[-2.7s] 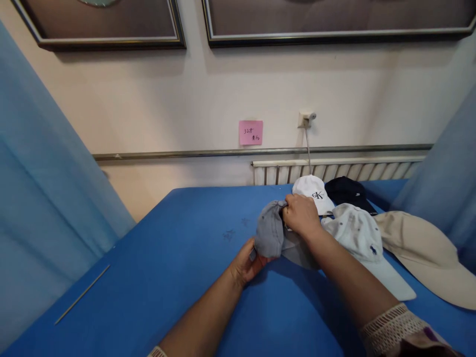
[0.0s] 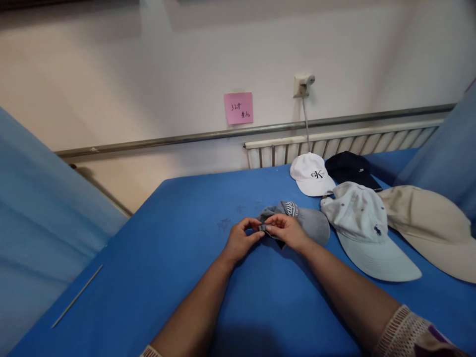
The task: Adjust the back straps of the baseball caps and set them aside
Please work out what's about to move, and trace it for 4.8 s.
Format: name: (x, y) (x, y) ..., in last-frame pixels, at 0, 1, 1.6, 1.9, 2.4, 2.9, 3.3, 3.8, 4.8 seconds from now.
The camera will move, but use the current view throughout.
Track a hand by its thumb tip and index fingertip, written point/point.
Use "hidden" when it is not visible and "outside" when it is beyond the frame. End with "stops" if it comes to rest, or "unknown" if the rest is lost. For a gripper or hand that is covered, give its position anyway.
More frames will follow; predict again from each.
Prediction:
gray baseball cap: (296, 220) (296, 220) (297, 220) (297, 220) (297, 220) (296, 220) (296, 221) (296, 221) (278, 226)
left hand: (264, 234)/(261, 226) (267, 236)/(263, 229) (265, 233)/(259, 226) (264, 233)/(260, 228) (262, 233)/(262, 226) (260, 234)/(263, 228) (257, 229)/(256, 230) (262, 233)/(263, 228) (255, 226)/(250, 217)
right hand: (265, 228)/(266, 225) (264, 227)/(269, 227) (264, 236)/(259, 224) (264, 234)/(260, 224) (264, 233)/(263, 226) (264, 236)/(263, 228) (264, 237)/(263, 228) (264, 233)/(264, 226) (297, 206)/(302, 205)

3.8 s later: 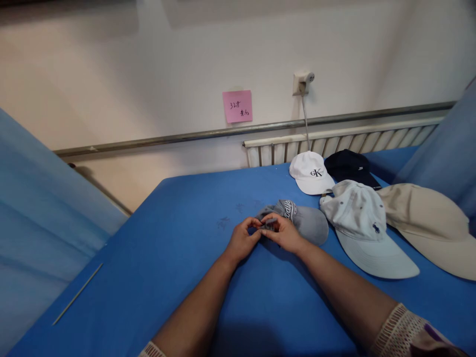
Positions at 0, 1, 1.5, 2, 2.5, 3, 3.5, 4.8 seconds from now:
gray baseball cap: (295, 219) (277, 224) (245, 219) (252, 205) (197, 214) (192, 220) stops
light blue baseball cap: (364, 226) (364, 226) (364, 226) (364, 226) (364, 226) (364, 226) (364, 226) (278, 214)
left hand: (261, 231)/(262, 226) (254, 225)/(249, 215) (207, 214)/(217, 207) (239, 214)/(236, 208) (175, 222)/(170, 213) (171, 229)/(170, 220) unknown
right hand: (263, 231)/(263, 224) (296, 205)/(301, 203) (278, 218)/(279, 214) (269, 222)/(269, 217) (264, 229)/(264, 225) (261, 232)/(262, 228) (320, 220)/(325, 204) (264, 231)/(263, 229)

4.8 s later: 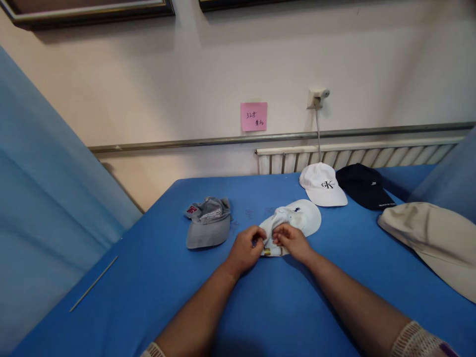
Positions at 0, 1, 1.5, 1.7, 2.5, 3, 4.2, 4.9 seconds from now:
left hand: (262, 241)/(267, 239) (267, 254)/(264, 250) (268, 246)/(268, 242) (270, 250)/(271, 244) (276, 258)/(276, 250) (271, 258)/(274, 248) (274, 255)/(275, 249) (265, 244)/(270, 242)
right hand: (275, 237)/(274, 236) (276, 234)/(276, 233) (269, 251)/(271, 244) (271, 252)/(275, 246) (274, 250)/(274, 246) (274, 241)/(273, 243) (271, 246)/(271, 244) (272, 256)/(272, 246)

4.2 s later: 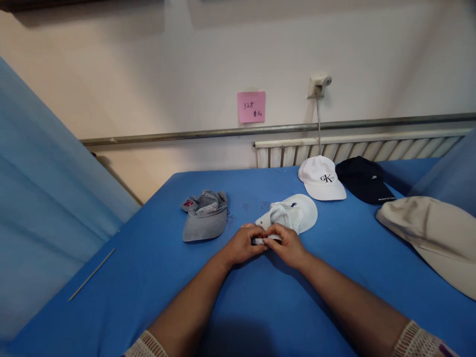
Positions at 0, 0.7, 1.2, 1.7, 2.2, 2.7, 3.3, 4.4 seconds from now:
light blue baseball cap: (288, 215) (287, 215) (286, 215) (287, 215) (277, 217) (274, 225) (281, 199) (202, 211)
left hand: (268, 248)/(269, 242) (259, 238)/(264, 236) (254, 234)/(259, 232) (255, 233)/(258, 232) (233, 215)/(233, 215) (246, 216)/(243, 214) (257, 221)/(261, 220) (185, 227)/(183, 222)
right hand: (265, 240)/(265, 238) (266, 249)/(266, 240) (267, 242)/(268, 239) (267, 242)/(269, 240) (266, 242)/(269, 237) (304, 204)/(304, 209) (291, 215)/(291, 205) (277, 227)/(277, 223)

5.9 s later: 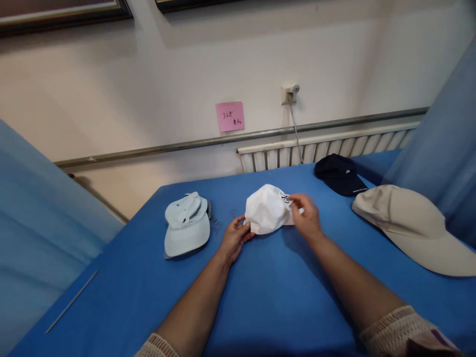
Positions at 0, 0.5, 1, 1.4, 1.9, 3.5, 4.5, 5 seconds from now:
white CK baseball cap: (269, 208) (279, 208) (278, 203) (277, 206) (277, 206) hidden (185, 216) (185, 221)
left hand: (252, 223)/(247, 218) (259, 228)/(259, 225) (262, 234)/(259, 221) (270, 239)/(270, 228) (263, 236)/(266, 225) (228, 218)/(220, 210) (174, 244)/(169, 242) (167, 247)/(148, 242)
right hand: (293, 208)/(289, 201) (265, 236)/(269, 234) (270, 225)/(276, 233) (270, 225)/(275, 232) (273, 226)/(269, 229) unknown

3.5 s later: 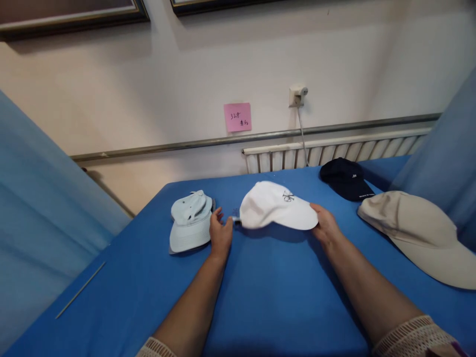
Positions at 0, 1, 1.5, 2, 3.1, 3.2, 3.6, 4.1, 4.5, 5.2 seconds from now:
beige baseball cap: (416, 233) (416, 233) (416, 233) (416, 233) (279, 216) (279, 214) stops
left hand: (232, 217)/(224, 209) (179, 239)/(175, 237) (172, 241)/(155, 236) (276, 242)/(281, 241) (253, 225)/(253, 215) (252, 225)/(253, 216) (254, 226)/(251, 216) (269, 238)/(270, 234) (268, 241)/(266, 236) (273, 242)/(267, 243)

